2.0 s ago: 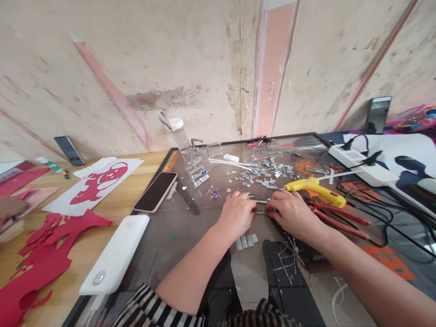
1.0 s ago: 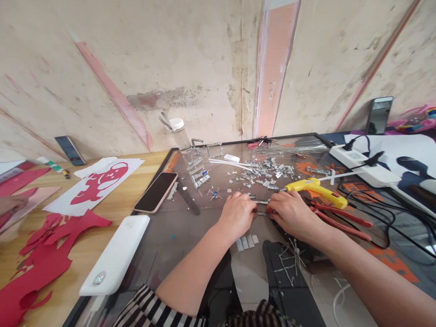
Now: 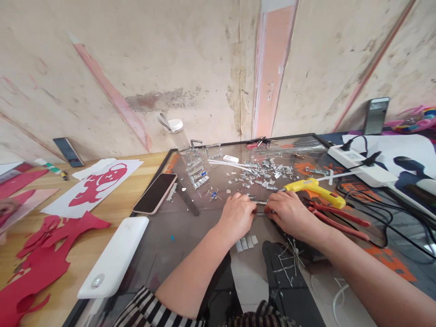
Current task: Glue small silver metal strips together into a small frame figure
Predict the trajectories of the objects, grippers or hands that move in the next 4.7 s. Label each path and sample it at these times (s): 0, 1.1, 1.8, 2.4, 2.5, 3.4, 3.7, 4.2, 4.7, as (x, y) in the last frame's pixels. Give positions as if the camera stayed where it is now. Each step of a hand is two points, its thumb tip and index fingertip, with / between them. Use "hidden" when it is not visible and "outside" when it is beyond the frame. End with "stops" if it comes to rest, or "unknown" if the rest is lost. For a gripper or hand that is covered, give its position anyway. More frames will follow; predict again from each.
left hand: (254, 213)/(255, 215) (254, 215)/(255, 215) (251, 214)/(252, 215) (252, 214)/(252, 216) (251, 215)/(252, 216) (241, 195)/(242, 199) (236, 200)/(237, 206) (232, 205)/(234, 212) (236, 208)/(238, 214)
right hand: (271, 211)/(269, 215) (273, 212)/(267, 210) (272, 212)/(271, 214) (271, 211)/(271, 215) (271, 212)/(270, 215) (276, 198)/(277, 205) (284, 204)/(285, 212) (288, 221)/(282, 225) (285, 225)/(283, 227)

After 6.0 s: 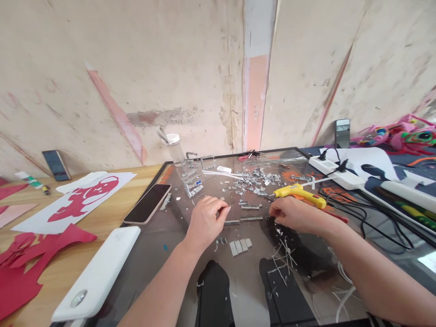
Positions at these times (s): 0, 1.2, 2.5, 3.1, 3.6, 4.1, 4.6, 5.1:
left hand: (226, 206)/(228, 212) (229, 208)/(230, 215) (219, 206)/(226, 205) (220, 218)/(221, 221) (221, 222)/(221, 223) stops
right hand: (283, 217)/(274, 220) (285, 226)/(278, 230) (268, 216)/(265, 219) (258, 216)/(255, 219) (258, 213)/(254, 217) (255, 218)/(251, 216) (245, 222)/(242, 221) (244, 223)/(241, 223)

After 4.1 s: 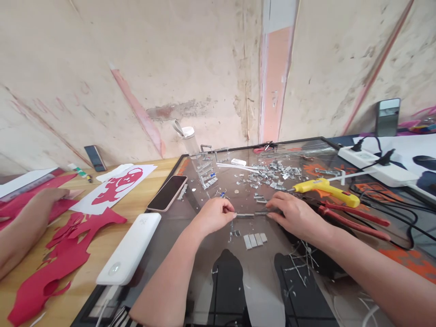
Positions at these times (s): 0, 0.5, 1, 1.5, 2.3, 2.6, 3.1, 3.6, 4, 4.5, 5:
long silver metal strip: (245, 214) (244, 215) (242, 215) (233, 210) (242, 225) (246, 228) (248, 229) (250, 232) (250, 230) stops
small silver metal piece: (237, 233) (237, 233) (237, 233) (237, 233) (237, 233) (237, 233) (243, 245) (244, 244) (244, 244) stops
left hand: (234, 215)/(234, 216) (233, 216)/(234, 217) (232, 215)/(233, 217) (225, 215)/(224, 210) (228, 231)/(235, 220) (232, 236)/(240, 223) (239, 246)/(241, 224) (239, 248)/(241, 245) stops
right hand: (271, 212)/(267, 211) (260, 216)/(257, 214) (258, 217)/(255, 216) (263, 213)/(258, 212) (245, 247)/(244, 234) (250, 253)/(249, 237) (265, 247)/(262, 238) (268, 241)/(262, 234) (270, 241)/(264, 234) (267, 240)/(263, 240) (271, 230)/(262, 221)

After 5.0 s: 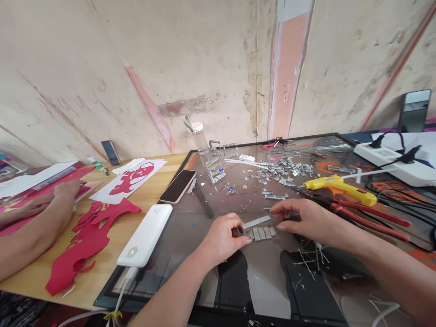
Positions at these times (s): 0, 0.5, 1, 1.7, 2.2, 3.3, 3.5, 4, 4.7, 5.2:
yellow hot glue gun: (339, 185) (339, 185) (339, 185) (339, 185) (339, 185) (332, 178) (335, 159) (297, 198) (291, 195) (296, 199)
long silver metal strip: (257, 222) (256, 223) (257, 224) (255, 223) (237, 208) (241, 205) (237, 206) (235, 209) (233, 207) (233, 206)
small silver metal piece: (250, 234) (250, 233) (250, 234) (249, 234) (247, 226) (251, 224) (249, 222) stops
left hand: (248, 239)/(248, 237) (248, 239)/(247, 237) (247, 240)/(249, 236) (248, 240)/(250, 235) (251, 233)/(246, 225) (251, 232)/(250, 224) (251, 230)/(249, 220) (251, 230)/(249, 220) (250, 227)/(248, 218) (251, 226)/(249, 218)
right hand: (280, 225)/(271, 216) (271, 223)/(263, 219) (269, 238)/(265, 229) (268, 236)/(267, 231) (274, 233)/(271, 229) (345, 185)/(341, 179) (339, 180)/(338, 174) (301, 213)/(297, 209) (300, 213)/(292, 203) (302, 210)/(295, 209)

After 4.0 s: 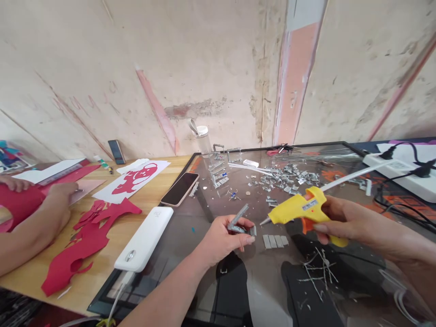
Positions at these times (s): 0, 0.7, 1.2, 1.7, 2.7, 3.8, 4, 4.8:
yellow hot glue gun: (305, 209) (298, 206) (304, 210) (301, 209) (301, 214) (303, 215) (302, 216) (358, 189)
long silver metal strip: (238, 216) (237, 214) (237, 213) (237, 212) (236, 218) (236, 217) (236, 218) (248, 224)
left hand: (254, 240)/(253, 229) (254, 236)/(252, 226) (255, 236)/(252, 227) (256, 236)/(251, 226) (257, 239)/(253, 227) (256, 241)/(254, 228) (257, 241)/(253, 229) (254, 245)/(254, 239)
right hand: (310, 226)/(304, 220) (308, 225)/(299, 214) (311, 223)/(303, 220) (308, 221)/(299, 217) (309, 230)/(297, 218) (309, 229)/(299, 219) (308, 230)/(302, 224) (353, 187)/(360, 195)

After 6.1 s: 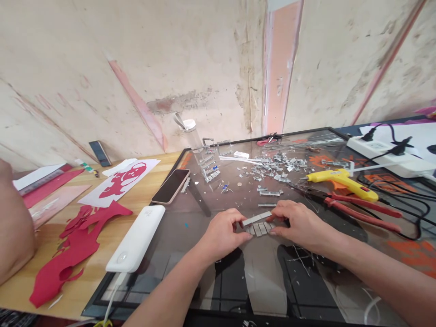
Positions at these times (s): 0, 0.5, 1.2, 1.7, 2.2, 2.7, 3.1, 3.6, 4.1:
left hand: (249, 236)/(251, 232) (249, 235)/(250, 230) (247, 236)/(249, 231) (249, 238)/(251, 230) (248, 243)/(246, 232) (244, 238)/(243, 236) (240, 235)/(242, 235) (243, 238)/(246, 229) (236, 223)/(236, 215)
right hand: (272, 229)/(270, 225) (271, 230)/(269, 227) (270, 230)/(267, 228) (271, 230)/(269, 227) (277, 230)/(271, 224) (279, 227)/(277, 226) (276, 224)/(273, 225) (277, 226)/(273, 224) (304, 220)/(301, 226)

